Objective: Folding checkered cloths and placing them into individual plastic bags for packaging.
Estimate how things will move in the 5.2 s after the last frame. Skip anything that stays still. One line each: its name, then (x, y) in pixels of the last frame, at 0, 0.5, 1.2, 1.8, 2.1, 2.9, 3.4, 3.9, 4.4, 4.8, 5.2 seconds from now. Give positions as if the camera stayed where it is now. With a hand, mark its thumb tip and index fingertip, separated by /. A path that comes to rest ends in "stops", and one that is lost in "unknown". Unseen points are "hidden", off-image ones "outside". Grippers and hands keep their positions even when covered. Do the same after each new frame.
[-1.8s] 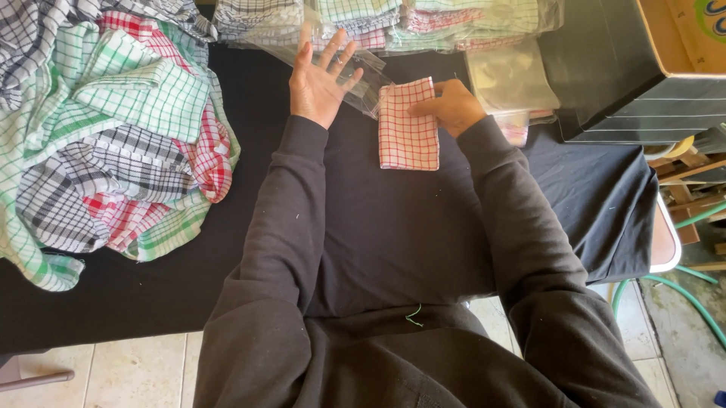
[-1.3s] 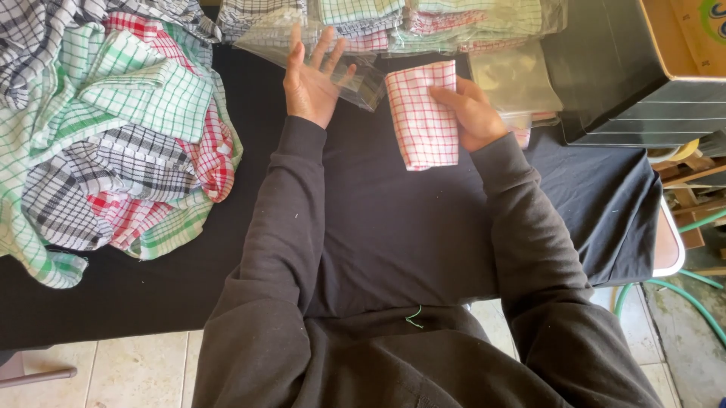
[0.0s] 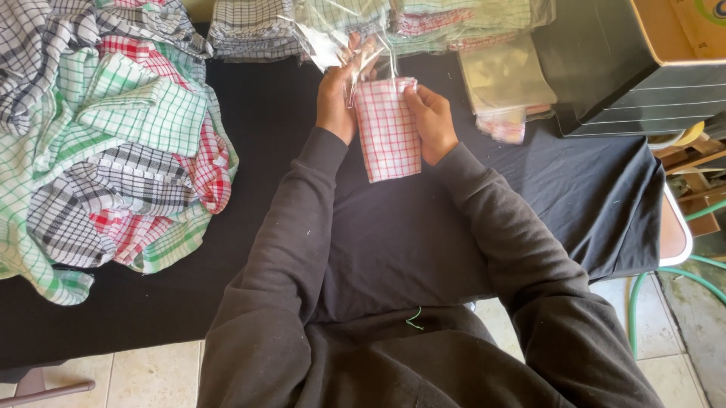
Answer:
folded red checkered cloth: (388, 129) (386, 130) (390, 128) (393, 124) (398, 121) (397, 126) (393, 127) (401, 125) (406, 126) (404, 122) (396, 116)
clear plastic bag: (344, 43) (352, 41) (355, 40) (350, 43) (346, 40) (361, 38) (349, 37) (363, 41) stops
left hand: (353, 64)/(351, 74) (354, 65)/(350, 30) (354, 64)/(371, 32) (373, 64)/(389, 58) (370, 60)/(375, 55) (385, 75)/(385, 42) (369, 65)/(378, 46) (389, 82)/(382, 53) (395, 90)/(398, 57) (391, 86)/(392, 57) (377, 82)/(373, 47)
right hand: (408, 87)/(395, 95) (403, 87)/(390, 91) (405, 86)/(403, 101) (411, 80)/(403, 88) (415, 78)/(415, 88) (409, 80)/(409, 99) (406, 81)/(403, 61) (413, 81)/(427, 87) (416, 77)/(430, 90) (420, 79)/(430, 85) (410, 90)/(425, 85)

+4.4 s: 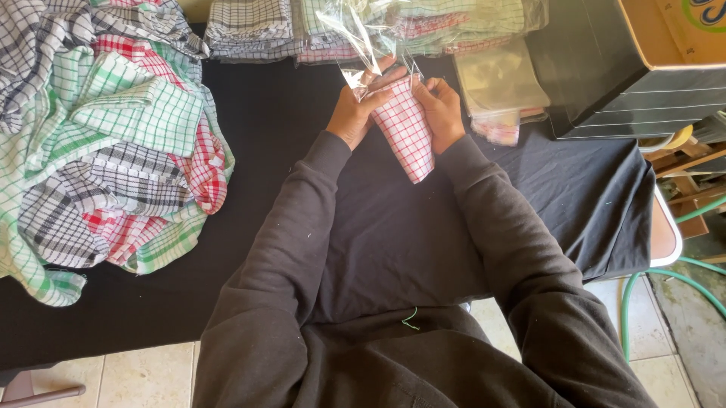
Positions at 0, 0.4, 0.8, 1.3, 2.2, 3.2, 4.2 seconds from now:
folded red checkered cloth: (404, 128) (402, 124) (394, 118) (388, 111) (391, 105) (377, 88) (373, 85)
clear plastic bag: (363, 45) (366, 49) (361, 49) (363, 52) (372, 58) (368, 69) (372, 78)
left hand: (394, 92)/(396, 59) (389, 88)/(390, 60) (375, 84)/(371, 50) (367, 88)/(362, 51) (371, 77)/(378, 46) (356, 65)/(377, 54) (354, 66)/(369, 60)
right hand: (414, 79)/(428, 92) (418, 82)/(427, 88) (408, 92)/(423, 87) (411, 91)/(416, 86) (413, 82)/(414, 94) (409, 88)/(406, 105) (425, 82)/(419, 93)

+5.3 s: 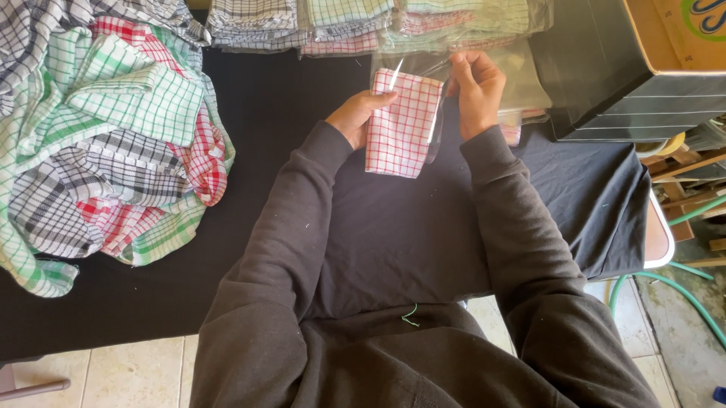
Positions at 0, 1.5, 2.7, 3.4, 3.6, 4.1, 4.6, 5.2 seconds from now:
folded red checkered cloth: (403, 124) (379, 95) (396, 115) (366, 77) (368, 80) (374, 92) (373, 92) (378, 87)
clear plastic bag: (408, 100) (377, 75) (400, 97) (364, 66) (366, 65) (368, 68) (368, 69) (375, 70)
left hand: (398, 94)/(412, 101) (360, 65)/(380, 64) (387, 80)/(404, 90) (338, 55)/(363, 52) (332, 46)/(365, 42) (335, 47)/(377, 50) (342, 51)/(379, 53) (350, 58)/(375, 61)
right hand: (458, 53)/(454, 67) (419, 85)/(422, 97) (436, 69)/(432, 78) (388, 120)/(386, 102) (376, 126)/(376, 95) (382, 129)/(372, 93) (400, 114)/(380, 92) (410, 113)/(384, 85)

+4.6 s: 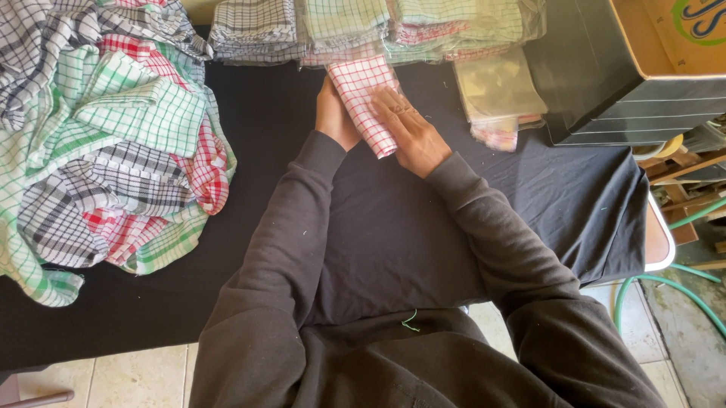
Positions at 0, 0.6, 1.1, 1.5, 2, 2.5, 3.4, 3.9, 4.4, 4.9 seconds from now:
folded red checkered cloth: (369, 102) (374, 97) (365, 95) (362, 95) (368, 92) (363, 91) (402, 67) (386, 77) (390, 74) (397, 93)
clear plastic bag: (363, 79) (370, 81) (361, 80) (360, 82) (365, 80) (360, 82) (405, 69) (386, 80) (391, 77) (399, 96)
left hand: (338, 63)/(374, 64) (347, 69)/(370, 71) (336, 69)/(381, 52) (337, 70)/(379, 53) (347, 70)/(382, 60) (343, 65)/(374, 55) (369, 66)/(377, 63) (355, 68)/(350, 57) (374, 77)/(361, 63) (351, 78)/(361, 86)
right hand: (396, 122)/(375, 102) (405, 122)/(379, 95) (383, 118)/(376, 93) (396, 124)/(367, 98) (381, 121)/(368, 94) (383, 119)/(367, 93) (403, 98)/(406, 72) (404, 114)/(401, 106) (403, 93)/(401, 92) (421, 97)/(423, 99)

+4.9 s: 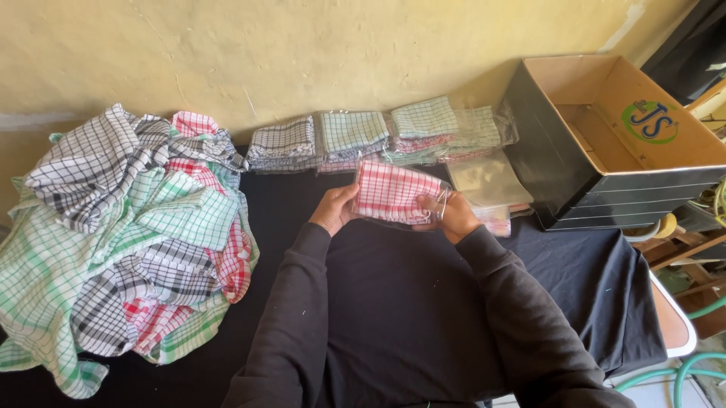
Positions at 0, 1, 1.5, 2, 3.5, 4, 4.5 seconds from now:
folded red checkered cloth: (397, 194) (382, 197) (376, 166) (401, 208) (389, 219) (391, 222) (387, 217)
clear plastic bag: (399, 196) (391, 198) (382, 164) (402, 205) (392, 215) stops
left hand: (359, 183)/(367, 189) (362, 189)/(358, 180) (353, 167)/(356, 153) (360, 176)/(392, 179) (389, 183)/(389, 195) (397, 185)/(401, 198) (389, 176)/(392, 191)
right hand: (416, 196)/(419, 198) (436, 188)/(429, 183) (443, 181)/(437, 162) (428, 186)/(424, 173) (423, 203)/(419, 200) (422, 201)/(427, 210) (434, 181)/(428, 170)

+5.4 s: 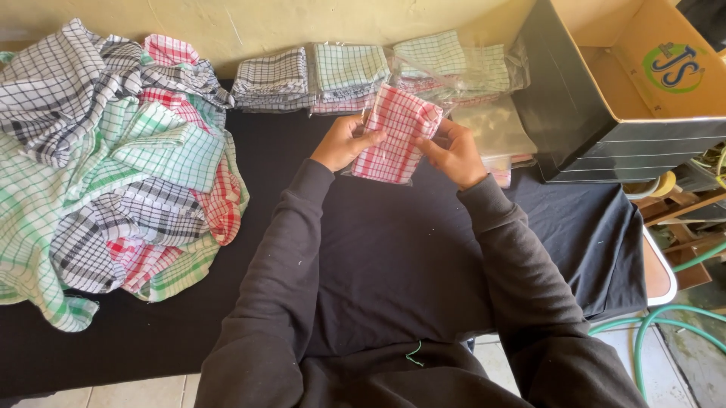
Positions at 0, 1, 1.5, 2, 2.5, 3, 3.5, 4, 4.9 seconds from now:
folded red checkered cloth: (397, 135) (305, 66) (273, 79) (268, 66) stops
clear plastic bag: (398, 134) (309, 65) (273, 78) (268, 65) stops
green checkered cloth: (168, 148) (168, 148) (168, 148) (168, 148) (168, 148) (168, 148) (168, 148) (171, 147) (159, 132)
left hand: (387, 135)/(388, 127) (293, 64)/(298, 62) (261, 90)/(226, 72) (257, 90)/(249, 85) (307, 119)/(302, 110) (340, 157)/(337, 154) (261, 120)/(262, 121) (151, 120)/(134, 106) (55, 57)/(65, 77)
right hand: (414, 140)/(419, 136) (405, 146)/(412, 124) (402, 154)/(401, 137) (400, 156)/(395, 152) (398, 162)/(393, 161) (389, 169)/(386, 166) stops

